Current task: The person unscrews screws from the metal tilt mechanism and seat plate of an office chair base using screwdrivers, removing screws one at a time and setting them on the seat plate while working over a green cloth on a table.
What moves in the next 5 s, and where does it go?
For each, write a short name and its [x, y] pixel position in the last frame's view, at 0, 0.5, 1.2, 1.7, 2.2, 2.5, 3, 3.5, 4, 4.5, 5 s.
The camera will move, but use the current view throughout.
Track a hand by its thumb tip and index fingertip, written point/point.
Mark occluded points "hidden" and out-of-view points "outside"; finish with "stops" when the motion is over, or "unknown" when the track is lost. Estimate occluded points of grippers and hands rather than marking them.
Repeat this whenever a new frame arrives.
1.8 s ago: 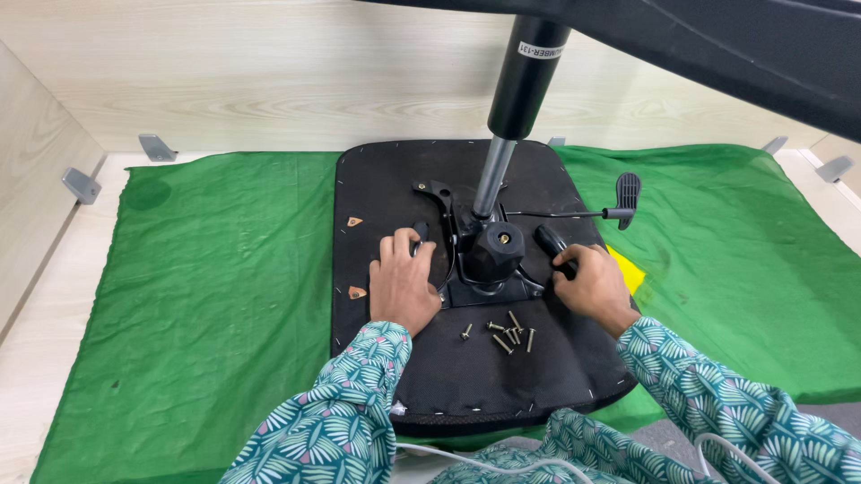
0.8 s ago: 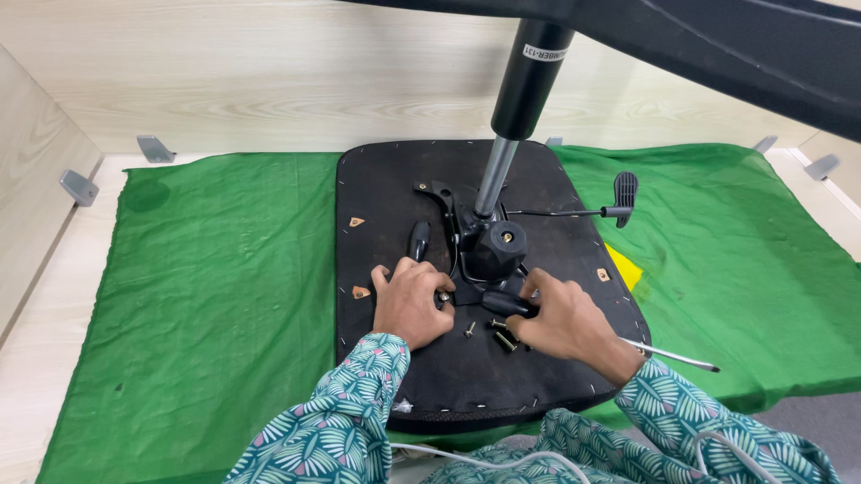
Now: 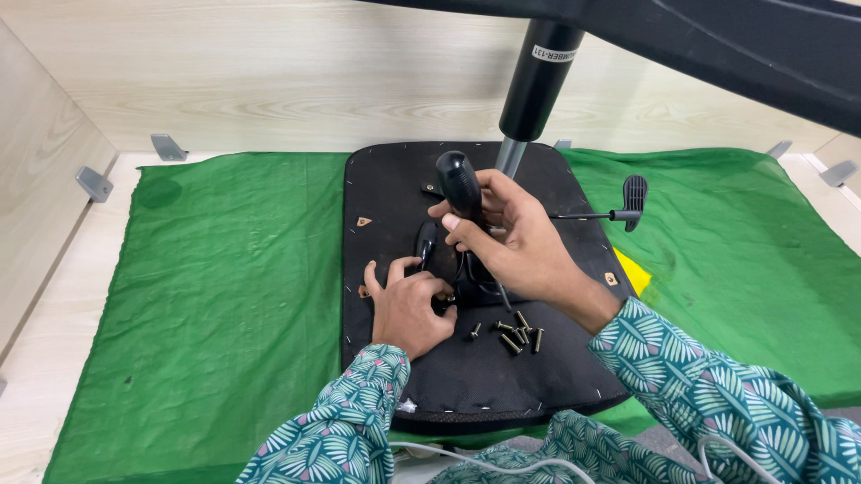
long black-handled flathead screwdriver: [475, 229] [470, 219] [475, 209] [473, 216] [469, 212] [469, 213] [474, 212] [458, 209] [466, 216] [471, 218] [462, 271]
right hand: [451, 223]/[448, 193] [459, 202]/[460, 182] [466, 191]/[466, 167] [469, 197]/[465, 172] [459, 207]/[451, 177] [447, 217]/[458, 201] [453, 205]/[459, 194] [457, 216]/[450, 191] [446, 229]/[451, 204] [446, 230]/[459, 206] [452, 285]/[462, 278]

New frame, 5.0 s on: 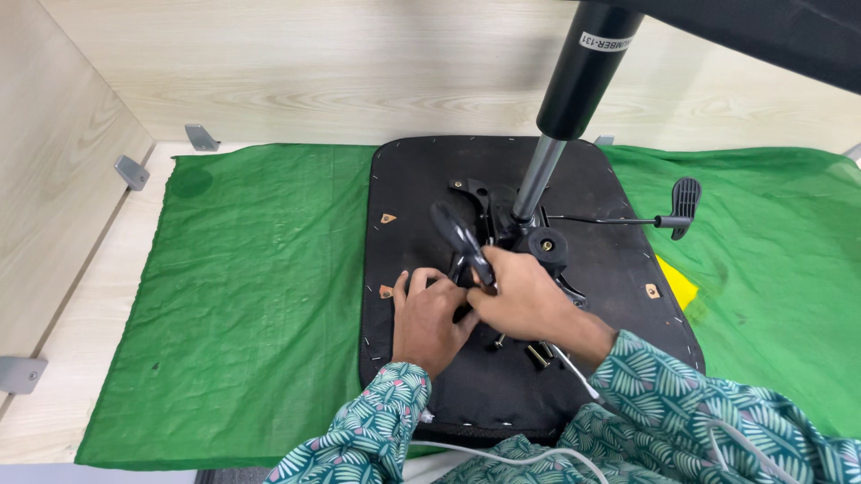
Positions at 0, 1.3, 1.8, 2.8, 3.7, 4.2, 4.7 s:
long black-handled flathead screwdriver: [487, 276] [489, 285] [494, 237] [522, 221] [508, 217] [505, 213] [520, 210]
right hand: [476, 289]/[486, 283] [479, 294]/[489, 300] [474, 222]/[478, 240] [509, 229]/[506, 220] [504, 235]/[500, 228] [498, 232]/[495, 222] [510, 227]/[511, 210]

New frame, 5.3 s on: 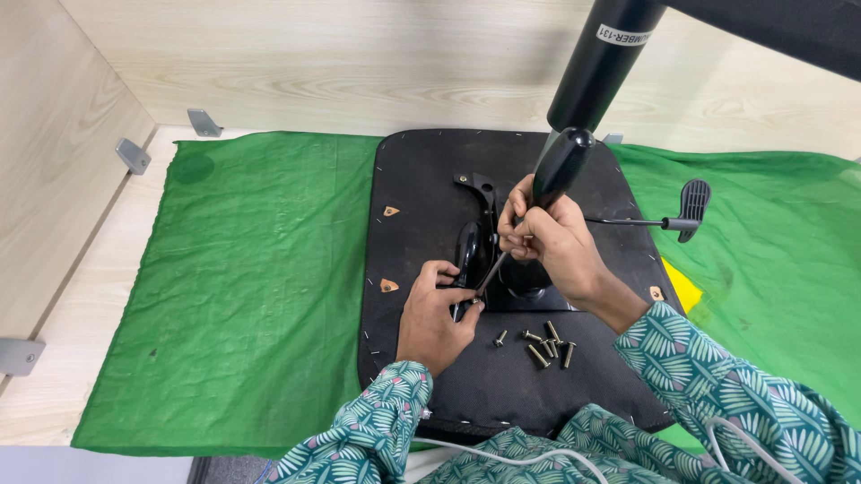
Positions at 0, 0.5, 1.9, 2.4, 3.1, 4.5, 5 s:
long black-handled flathead screwdriver: [531, 210] [526, 211] [497, 221] [509, 252] [495, 301] [494, 302] [508, 268]
right hand: [521, 228]/[525, 215] [514, 229]/[519, 218] [475, 242]/[499, 229] [487, 256]/[505, 259] [490, 306]/[490, 301] [489, 305]/[493, 307] [490, 265]/[494, 277]

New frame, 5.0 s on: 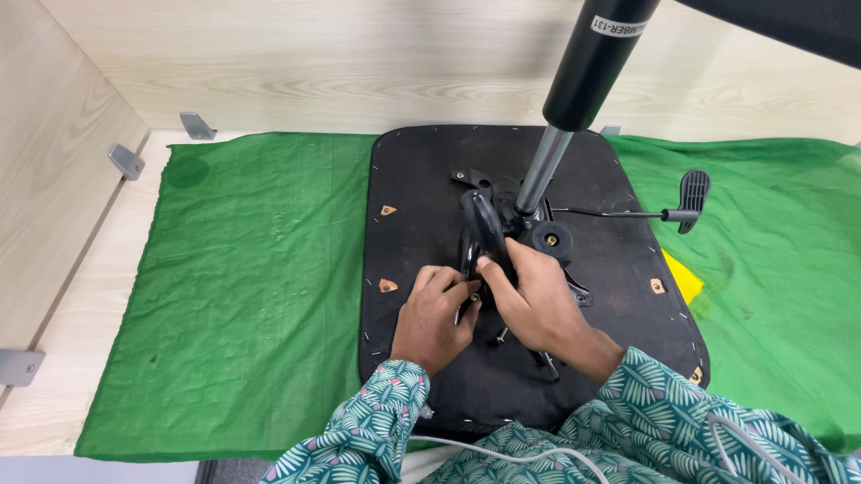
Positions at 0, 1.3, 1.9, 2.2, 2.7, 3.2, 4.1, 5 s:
long black-handled flathead screwdriver: [503, 262] [529, 206] [496, 217] [503, 219] [481, 218] [503, 204] [454, 255] [433, 266]
shorter black-handled screwdriver: [467, 254] [467, 254] [467, 254] [467, 254] [467, 254] [467, 254] [467, 254] [413, 224]
left hand: [476, 303]/[474, 287] [476, 305]/[467, 295] [479, 305]/[467, 296] [479, 304]/[470, 297] [476, 305]/[469, 297] [462, 296]/[459, 289] [431, 264]/[420, 278] [416, 261]/[411, 272]
right hand: [485, 260]/[490, 272] [520, 199]/[508, 192] [474, 233]/[473, 224] [462, 231]/[484, 220] [466, 234]/[478, 224] [479, 203]/[486, 195] [452, 244]/[449, 241] [426, 244]/[434, 243]

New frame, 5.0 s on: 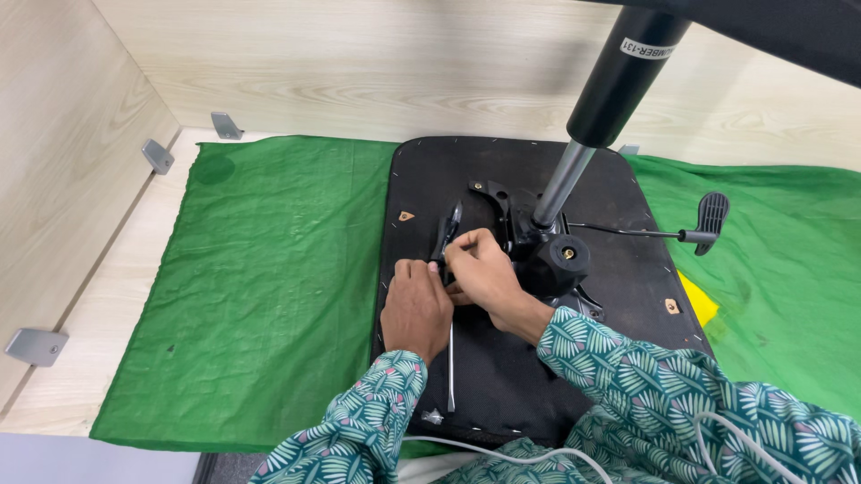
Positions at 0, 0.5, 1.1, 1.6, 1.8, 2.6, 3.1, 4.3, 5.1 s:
shorter black-handled screwdriver: [448, 231] [481, 223] [511, 237] [517, 242] [515, 244] [522, 272] [535, 271] [491, 242] [499, 249]
left hand: [435, 267]/[429, 279] [449, 278]/[454, 286] [492, 320]/[484, 305] [491, 313]/[484, 303] stops
right hand: [446, 252]/[453, 251] [460, 216]/[470, 211] [485, 229]/[505, 223] [493, 244]/[513, 237] [500, 251]/[511, 243] [491, 275]/[516, 265] [495, 279]/[504, 248] [490, 264]/[496, 241] [488, 269]/[488, 246]

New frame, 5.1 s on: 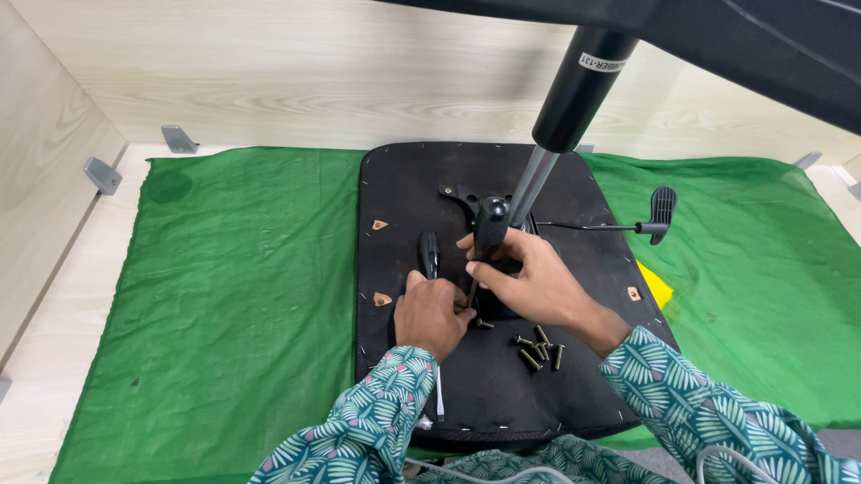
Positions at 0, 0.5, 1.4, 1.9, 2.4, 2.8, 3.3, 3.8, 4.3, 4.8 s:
right hand: [468, 272]/[466, 249] [459, 275]/[483, 264] [462, 270]/[484, 255] [472, 271]/[474, 254] [469, 272]/[474, 253] [466, 274]/[494, 263] [466, 277]/[468, 260] [463, 278]/[490, 270] [467, 271]/[473, 260] [462, 276]/[478, 256]

